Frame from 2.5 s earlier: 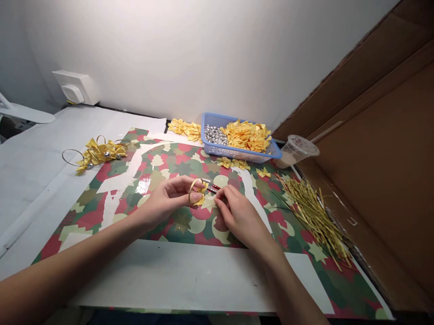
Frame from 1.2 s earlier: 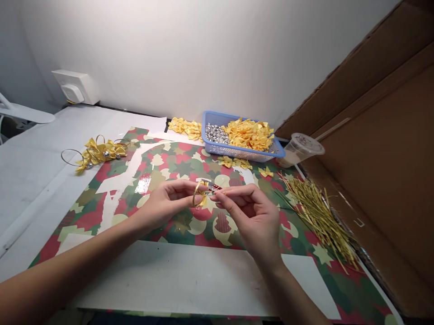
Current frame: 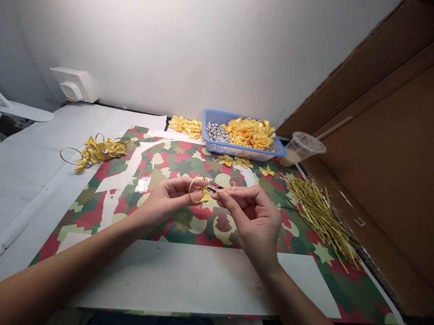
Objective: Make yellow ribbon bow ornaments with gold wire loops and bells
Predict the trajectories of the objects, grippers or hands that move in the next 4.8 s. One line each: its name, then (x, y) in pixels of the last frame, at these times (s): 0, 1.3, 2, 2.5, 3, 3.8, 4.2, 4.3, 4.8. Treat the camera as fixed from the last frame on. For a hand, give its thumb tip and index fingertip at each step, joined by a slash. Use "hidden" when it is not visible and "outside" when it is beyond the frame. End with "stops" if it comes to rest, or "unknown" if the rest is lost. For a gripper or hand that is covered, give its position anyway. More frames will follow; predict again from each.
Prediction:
right hand: (222, 194)/(228, 200) (220, 191)/(227, 198) (215, 193)/(220, 195) (212, 194)/(218, 195) (212, 194)/(226, 200) (215, 191)/(214, 194) (213, 193)/(214, 198) (212, 193)/(213, 199) (208, 194)/(209, 199)

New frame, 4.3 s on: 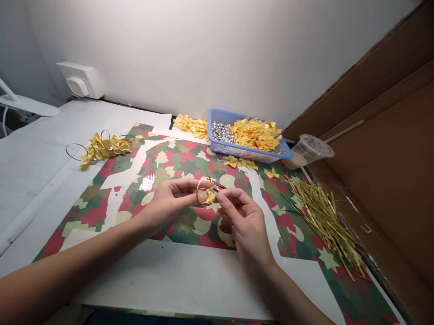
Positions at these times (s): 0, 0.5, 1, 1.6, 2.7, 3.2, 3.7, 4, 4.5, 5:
yellow ribbon bow with gold wire loop: (208, 194) (209, 195) (208, 194) (206, 195) (203, 209) (206, 203) (206, 202) (206, 202) (207, 203) (209, 206)
thin needle with gold thread: hidden hidden hidden hidden hidden (232, 202) (237, 208) (237, 209) (239, 198) (237, 198)
left hand: (210, 194)/(212, 186) (212, 196)/(213, 187) (211, 195)/(214, 188) (203, 199)/(215, 196) (203, 212)/(209, 215) (200, 207)/(203, 205) (198, 206)/(197, 205) (200, 207)/(198, 206) (200, 206)/(199, 203) (201, 207)/(203, 208)
right hand: (220, 193)/(220, 199) (216, 194)/(215, 199) (217, 193)/(216, 195) (213, 203)/(202, 200) (213, 209)/(203, 218) (240, 199)/(236, 203) (250, 194)/(244, 200) (248, 195)/(243, 203) (253, 186)/(249, 192) (245, 190)/(245, 192)

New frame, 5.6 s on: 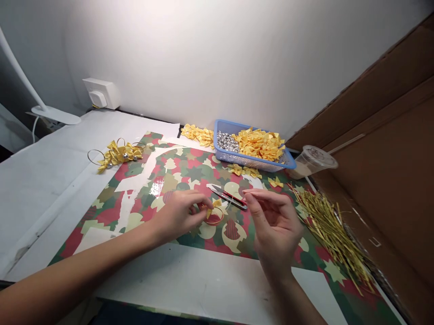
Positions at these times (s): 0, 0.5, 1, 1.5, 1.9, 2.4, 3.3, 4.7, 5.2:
thin needle with gold thread: (243, 198) (241, 204) (217, 210) hidden hidden hidden (223, 199) hidden hidden
left hand: (205, 209)/(211, 213) (206, 208)/(212, 207) (206, 205)/(210, 204) (207, 207)/(211, 202) (212, 210)/(213, 203) (209, 205)/(212, 205) (210, 201)/(216, 206) (209, 208)/(217, 209) (214, 211)/(217, 210)
right hand: (249, 197)/(254, 195) (251, 194)/(252, 195) (215, 208)/(218, 216) (215, 209)/(221, 218) (218, 203)/(222, 211) (221, 205)/(217, 212) (229, 198)/(225, 204) (215, 209)/(212, 213) (216, 206)/(215, 209)

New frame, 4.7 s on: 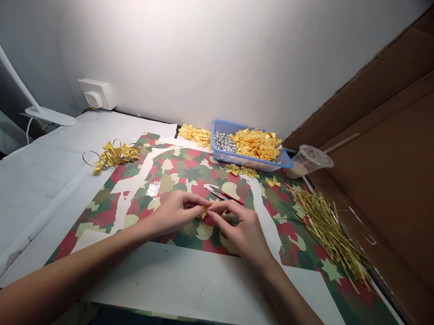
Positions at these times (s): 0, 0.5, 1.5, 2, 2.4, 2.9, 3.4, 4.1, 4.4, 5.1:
yellow ribbon bow with gold wire loop: (205, 211) (206, 211) (208, 206) (206, 207) (205, 207) (202, 208) (200, 207) (200, 197) stops
left hand: (205, 209)/(214, 210) (211, 212)/(214, 211) (208, 203)/(209, 204) (196, 205)/(200, 215) (188, 208)/(195, 216) (201, 204)/(205, 203) (205, 200)/(204, 205) (203, 195)/(203, 200) (205, 197)/(204, 204) (206, 194)/(205, 196)
right hand: (212, 210)/(209, 214) (213, 207)/(212, 210) (214, 204)/(210, 206) (207, 213)/(203, 223) (209, 217)/(198, 224) (204, 196)/(207, 199) (203, 197)/(205, 200) (204, 200)/(205, 204) (209, 194)/(209, 197) (209, 194)/(206, 197)

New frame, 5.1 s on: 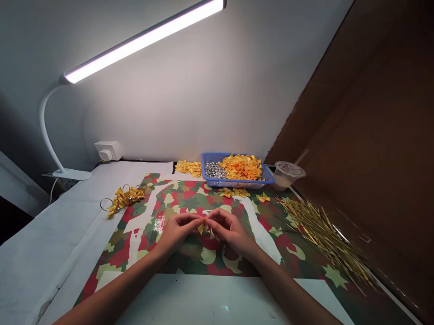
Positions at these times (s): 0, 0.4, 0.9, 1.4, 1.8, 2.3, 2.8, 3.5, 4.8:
left hand: (205, 220)/(207, 222) (207, 221)/(204, 225) (204, 217)/(200, 219) (205, 218)/(197, 218) (208, 225)/(196, 219) (210, 230)/(197, 223) (209, 231)/(194, 226) (207, 231)/(191, 226) (210, 228)/(190, 226)
right hand: (207, 219)/(207, 222) (210, 214)/(211, 218) (204, 220)/(205, 222) (207, 219)/(205, 221) (206, 221)/(205, 224) (207, 224)/(200, 227) (207, 225)/(205, 230) (213, 225)/(204, 233) (211, 225)/(203, 224)

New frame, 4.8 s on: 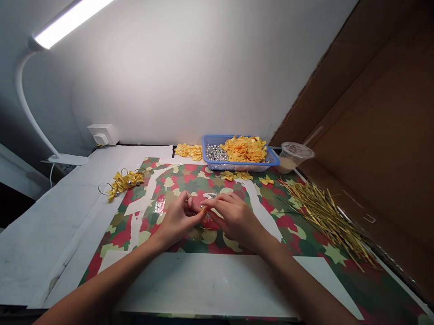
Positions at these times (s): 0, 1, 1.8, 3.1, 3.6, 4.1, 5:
left hand: (208, 211)/(188, 209) (208, 210)/(195, 205) (204, 209)/(195, 206) (204, 210)/(196, 208) (203, 210)/(196, 208) (204, 213)/(199, 211) (203, 215)/(197, 213)
right hand: (210, 207)/(202, 206) (217, 207)/(211, 203) (214, 213)/(213, 208) (212, 208)/(204, 210) (214, 205)/(210, 208) (209, 207)/(207, 207) (211, 209)/(208, 212)

